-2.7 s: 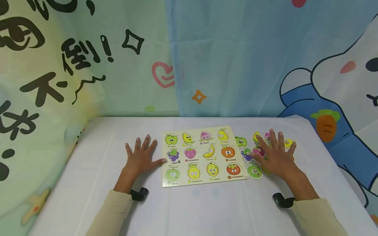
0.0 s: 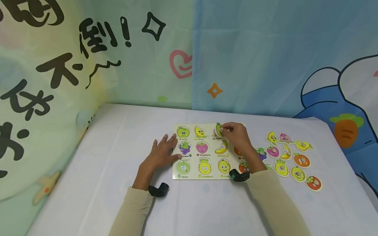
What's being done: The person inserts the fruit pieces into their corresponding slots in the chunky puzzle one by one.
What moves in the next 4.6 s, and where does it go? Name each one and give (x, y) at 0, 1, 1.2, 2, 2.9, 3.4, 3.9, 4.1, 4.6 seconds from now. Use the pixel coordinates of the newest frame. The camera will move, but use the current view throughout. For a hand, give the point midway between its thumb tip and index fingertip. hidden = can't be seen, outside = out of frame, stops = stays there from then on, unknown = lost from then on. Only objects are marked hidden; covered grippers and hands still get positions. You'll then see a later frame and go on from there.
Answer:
green apple puzzle piece: (219, 130) (184, 130) stops
right hand: (228, 128) (194, 128) (193, 128) (191, 129) (193, 128) (208, 127) (237, 124) (250, 126) (277, 129)

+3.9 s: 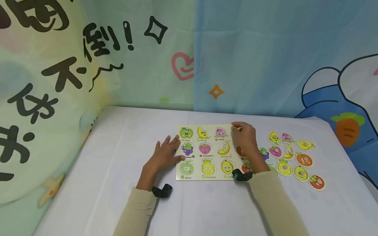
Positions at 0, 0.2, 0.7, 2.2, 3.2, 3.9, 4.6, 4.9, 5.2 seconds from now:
yellow mango puzzle piece: (274, 138) (274, 138) (274, 138) (269, 133) (242, 128) (215, 130) (207, 129) (206, 129) (204, 130)
right hand: (238, 125) (251, 126) (279, 129) (274, 131) (248, 128) (222, 130) (215, 130) (213, 130) (212, 130)

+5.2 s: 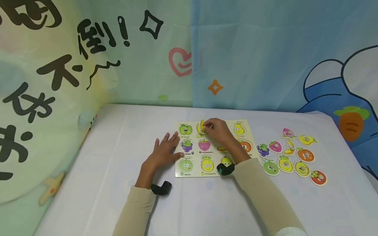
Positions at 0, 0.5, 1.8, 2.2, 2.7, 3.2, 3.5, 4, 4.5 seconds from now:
right hand: (211, 126) (209, 128) (207, 128) (207, 128) (207, 128) (208, 128) (213, 129) (233, 125) (259, 125)

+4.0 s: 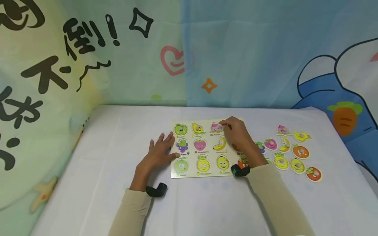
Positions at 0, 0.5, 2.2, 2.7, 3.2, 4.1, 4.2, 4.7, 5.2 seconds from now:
pink peach puzzle piece: (283, 130) (283, 130) (281, 128) (279, 128) (276, 127) (265, 123) (263, 123) (256, 123) (244, 122)
right hand: (229, 124) (254, 123) (288, 127) (284, 127) (284, 125) (271, 123) (269, 123) (262, 121) (250, 121)

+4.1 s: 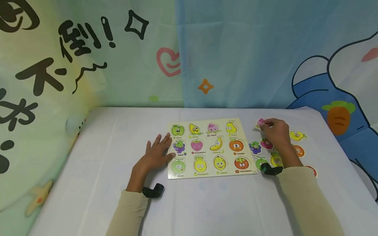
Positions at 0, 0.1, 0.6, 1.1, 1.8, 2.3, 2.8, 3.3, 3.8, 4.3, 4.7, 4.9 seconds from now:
pink peach puzzle piece: (261, 123) (259, 123) (253, 124) (241, 123) (224, 124) (219, 125) (218, 125) (215, 125) (212, 126) stops
right hand: (267, 123) (265, 123) (258, 121) (247, 121) (231, 123) (227, 124) (225, 124) (222, 125) stops

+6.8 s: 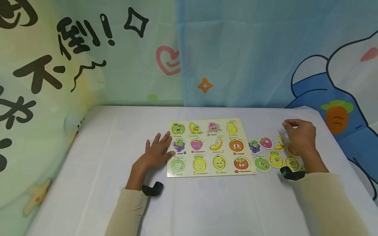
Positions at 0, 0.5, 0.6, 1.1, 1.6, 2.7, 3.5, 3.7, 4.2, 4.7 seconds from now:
yellow pear puzzle piece: (296, 134) (296, 134) (295, 135) (292, 134) (286, 131) (247, 126) (234, 125) (232, 126) stops
right hand: (288, 122) (302, 130) (302, 132) (300, 135) (292, 132) (254, 125) (241, 126) (239, 126) stops

